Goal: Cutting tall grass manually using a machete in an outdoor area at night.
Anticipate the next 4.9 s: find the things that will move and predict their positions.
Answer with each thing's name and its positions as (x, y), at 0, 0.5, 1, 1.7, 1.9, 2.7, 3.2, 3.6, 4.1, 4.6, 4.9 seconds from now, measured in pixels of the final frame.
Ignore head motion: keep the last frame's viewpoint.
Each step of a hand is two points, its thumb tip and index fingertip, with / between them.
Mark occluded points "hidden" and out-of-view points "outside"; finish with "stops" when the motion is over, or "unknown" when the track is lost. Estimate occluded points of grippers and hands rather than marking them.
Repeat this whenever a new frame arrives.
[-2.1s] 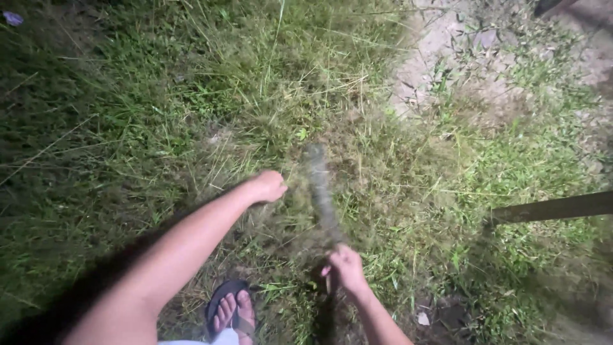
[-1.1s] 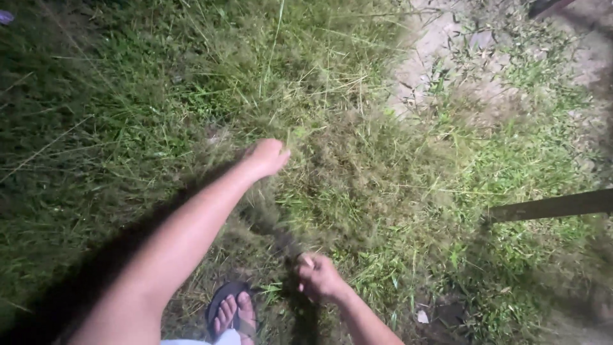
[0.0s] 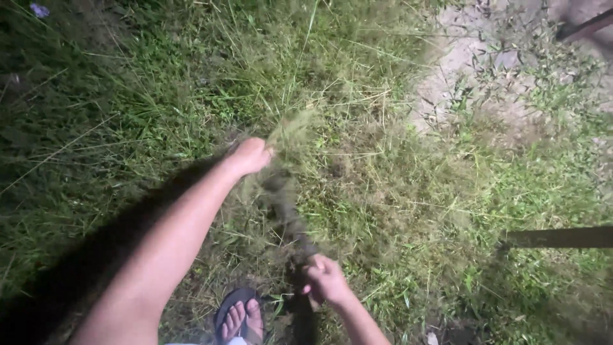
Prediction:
machete with wooden handle: (288, 222) (419, 181) (337, 172) (377, 161) (308, 169) (360, 155) (279, 209) (388, 168) (283, 210) (306, 186) (273, 201)
left hand: (272, 152)/(268, 161) (303, 124)/(298, 126) (289, 139)/(286, 142) (289, 138)/(282, 125) (275, 127)/(271, 129) (277, 139)/(268, 144) (275, 122)/(268, 127) (288, 178)/(256, 141) (237, 187)/(231, 191) (233, 157)/(226, 172) (213, 130)/(208, 134)
right hand: (306, 270)/(309, 272) (383, 212)/(386, 217) (319, 211)/(324, 215) (353, 199)/(354, 203) (313, 210)/(317, 212) (315, 196)/(319, 202) (289, 234)/(296, 235) (377, 216)/(381, 222) (305, 248)/(303, 251) (294, 241)/(296, 246) (294, 250)/(294, 254)

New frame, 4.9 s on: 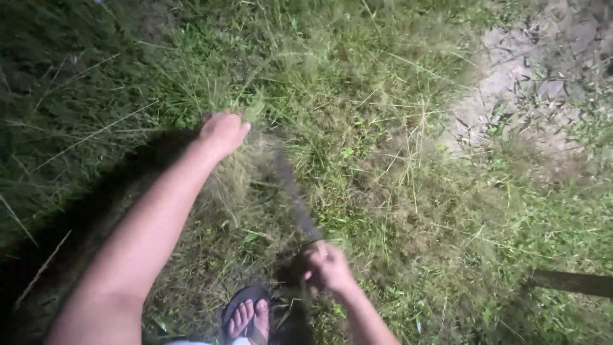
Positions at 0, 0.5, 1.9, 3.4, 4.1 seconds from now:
machete with wooden handle: (296, 203) (327, 159) (253, 122) (293, 137) (325, 114)
left hand: (248, 127)/(243, 130) (211, 161)/(198, 158) (187, 111)/(180, 112) (217, 96)/(207, 73) (224, 71)/(228, 47)
right hand: (311, 255)/(311, 259) (310, 205)/(310, 211) (258, 167)/(260, 167) (307, 178)/(309, 174) (331, 162)/(333, 163)

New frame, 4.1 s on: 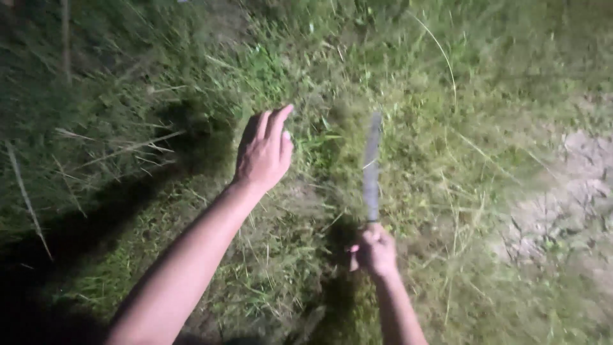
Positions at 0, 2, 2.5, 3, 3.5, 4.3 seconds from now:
machete with wooden handle: (371, 182) (308, 193) (298, 202) (286, 208) (341, 170) (329, 182)
left hand: (286, 135)/(298, 113) (303, 131)/(295, 138) (285, 131)/(279, 137) (257, 106)/(255, 96) (248, 156)/(241, 155) (247, 179)/(219, 165)
right hand: (362, 234)/(364, 236) (325, 243)/(332, 248) (301, 241)/(309, 244) (295, 241)/(297, 240) (319, 210)/(322, 215) (333, 234)/(335, 231)

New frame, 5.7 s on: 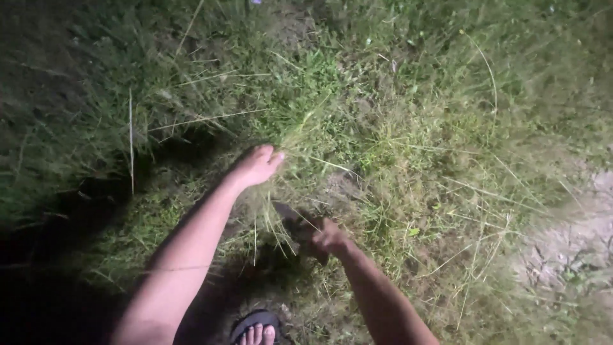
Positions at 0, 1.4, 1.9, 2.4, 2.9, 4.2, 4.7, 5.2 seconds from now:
machete with wooden handle: (292, 217) (604, 295) (550, 285) outside outside outside (607, 252) (574, 239)
left hand: (284, 159)/(272, 166) (393, 204)/(390, 170) (428, 214)/(423, 199) (418, 218)/(419, 216) (418, 218)/(421, 211) (424, 220)/(432, 215) (433, 201)/(433, 200) (477, 171)/(472, 168)
right hand: (306, 244)/(312, 236) (524, 309)/(521, 306) (500, 299)/(500, 301) (592, 291)/(590, 290) (566, 277)/(567, 284) (572, 268)/(573, 277) (552, 267)/(551, 272) (530, 265)/(532, 272)

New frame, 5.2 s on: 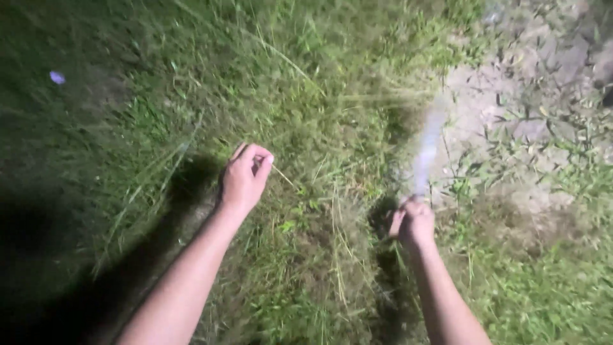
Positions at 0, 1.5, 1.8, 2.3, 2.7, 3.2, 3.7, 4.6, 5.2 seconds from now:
machete with wooden handle: (424, 165) (475, 252) (395, 263) (376, 278) (403, 255) (345, 267) (425, 193) (378, 183) (332, 193)
left hand: (272, 163)/(269, 162) (403, 240)/(397, 242) (385, 226)/(376, 247) (375, 231)/(369, 251) (359, 214)/(352, 235) (314, 178)/(307, 169) (305, 191)/(298, 198) (251, 167)/(254, 166) (235, 147)/(230, 159)
right hand: (402, 208)/(406, 214) (451, 304)/(450, 305) (401, 314)/(408, 320) (385, 318)/(394, 324) (390, 313)/(400, 325) (380, 313)/(379, 317) (409, 241)/(409, 242) (370, 235)/(369, 245) (353, 240)/(354, 249)

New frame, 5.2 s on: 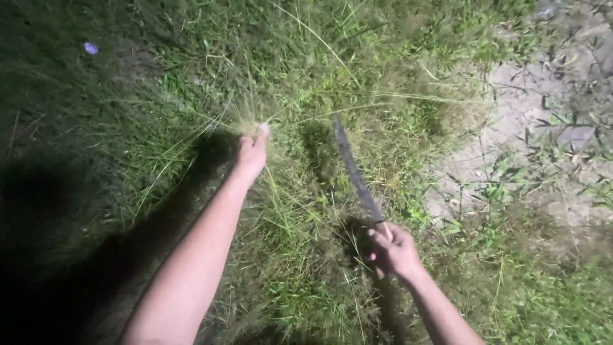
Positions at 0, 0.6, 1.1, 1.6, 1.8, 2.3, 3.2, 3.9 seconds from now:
machete with wooden handle: (358, 184) (407, 166) (416, 158) (378, 154) (431, 145) (459, 115) (379, 138) (399, 154)
left hand: (267, 129)/(259, 141) (272, 191)/(268, 156) (283, 171)/(281, 135) (303, 134)/(313, 102) (326, 125)/(333, 95) (375, 103)/(409, 83) (351, 82)/(354, 85) (387, 90)/(399, 51)
right hand: (376, 234)/(377, 243) (414, 215)/(414, 220) (411, 186)/(413, 195) (388, 196)/(388, 201) (437, 194)/(435, 196) (461, 164)/(460, 165) (356, 170)/(359, 175) (394, 187)/(386, 189)

